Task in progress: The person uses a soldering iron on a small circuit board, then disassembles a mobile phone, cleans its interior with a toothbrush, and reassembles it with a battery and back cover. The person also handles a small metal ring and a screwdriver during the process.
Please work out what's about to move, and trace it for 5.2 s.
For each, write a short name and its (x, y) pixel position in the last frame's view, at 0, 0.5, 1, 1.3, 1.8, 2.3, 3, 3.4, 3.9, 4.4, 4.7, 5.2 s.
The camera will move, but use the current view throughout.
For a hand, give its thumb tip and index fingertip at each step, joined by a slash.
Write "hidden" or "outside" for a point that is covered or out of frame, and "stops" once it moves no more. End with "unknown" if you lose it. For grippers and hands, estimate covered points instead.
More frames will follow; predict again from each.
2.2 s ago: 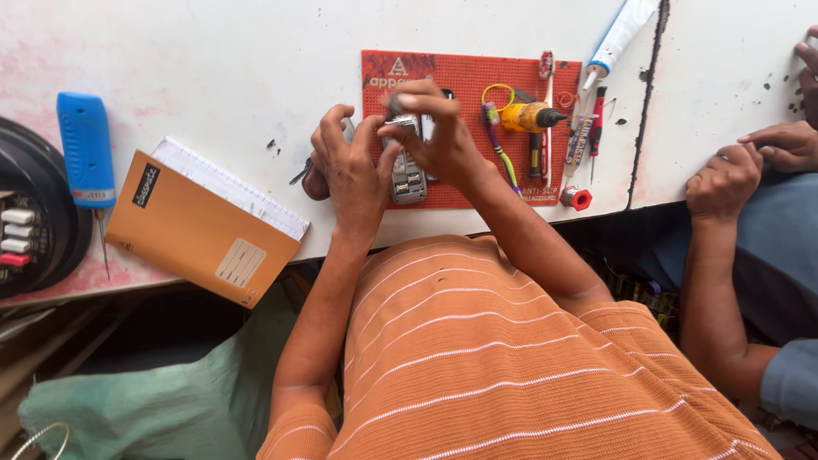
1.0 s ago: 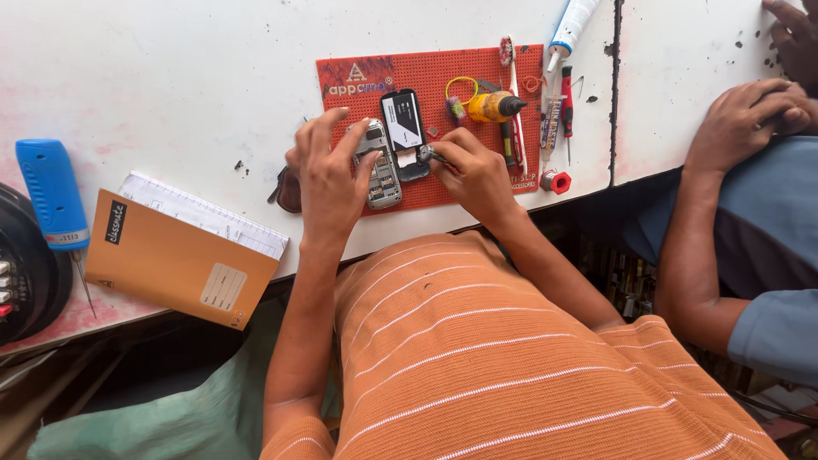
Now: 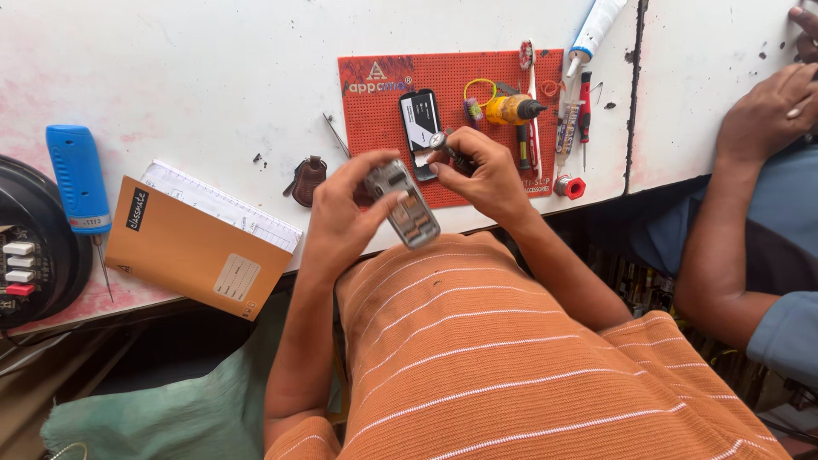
grey mobile phone body with open back: (404, 204) (410, 224) (409, 225) (411, 226) (412, 226) (411, 227) (410, 230) (412, 227) (414, 229) (418, 230) (416, 233) (417, 214)
dark precision screwdriver with silver cap: (447, 149) (435, 163) (437, 169) (443, 178) (482, 194) (466, 194) (448, 207) (451, 214) (456, 200) (457, 205) (447, 196) (515, 165)
left hand: (403, 198)/(393, 156) (414, 216)/(409, 174) (414, 216)/(408, 175) (401, 191)/(409, 179) (402, 185)/(409, 173) (403, 186)/(410, 176) (403, 188)/(410, 178) (404, 183)/(410, 173) (408, 183)/(415, 172) (407, 184)/(412, 172) (407, 184)/(411, 171) (412, 190)/(413, 164)
right hand: (434, 170)/(437, 162) (420, 187)/(419, 179) (420, 187)/(417, 177) (422, 193)/(419, 181) (462, 199)/(523, 186) (448, 202)/(508, 195) (452, 230)/(478, 215) (439, 219)/(474, 213) (434, 212)/(483, 206) (433, 215)/(478, 207) (432, 218)/(472, 205) (484, 175)/(533, 152)

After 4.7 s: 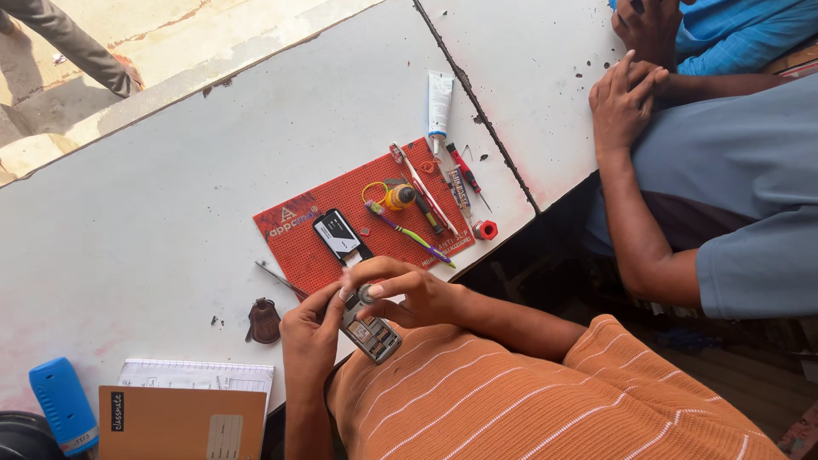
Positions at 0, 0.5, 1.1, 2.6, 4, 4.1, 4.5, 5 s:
grey mobile phone body with open back: (368, 328) (363, 313) (308, 268) (308, 265) (290, 267) stops
dark precision screwdriver with silver cap: (363, 294) (400, 249) (363, 258) (368, 247) (366, 255) (367, 254) (379, 244) (371, 266)
left hand: (343, 293)/(345, 280) (348, 297)/(343, 275) (296, 257)/(284, 232) (345, 288)/(295, 257) (346, 274)/(340, 281) (345, 275)/(337, 279) (332, 292)/(321, 293) (335, 301)/(329, 302)
right hand: (365, 314)/(376, 295) (386, 264)/(401, 237) (365, 264)/(370, 255) (369, 259)/(375, 229) (361, 265)/(373, 244) (362, 264)/(375, 242) (373, 252)/(394, 220) (366, 280)/(388, 239)

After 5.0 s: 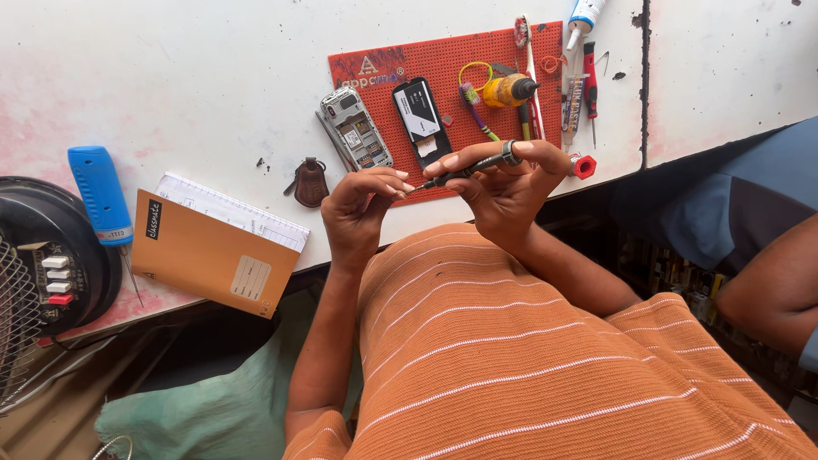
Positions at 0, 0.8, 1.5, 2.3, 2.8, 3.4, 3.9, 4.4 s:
dark precision screwdriver with silver cap: (469, 170) (452, 169) (426, 163) (416, 168) (406, 174) (400, 167) (397, 180) (376, 188)
left hand: (398, 191)/(392, 190) (403, 185)/(400, 187) (395, 173)/(390, 176) (385, 175)/(386, 172) (387, 174)/(382, 170) (389, 173)/(382, 166) (389, 173)/(385, 161) (379, 175)/(380, 155)
right hand: (453, 184)/(509, 146) (444, 183)/(485, 159) (425, 173)/(452, 158) (414, 177)/(437, 164) (406, 182)/(424, 172) (408, 184)/(424, 170) (400, 190)/(418, 178) (389, 199)/(397, 185)

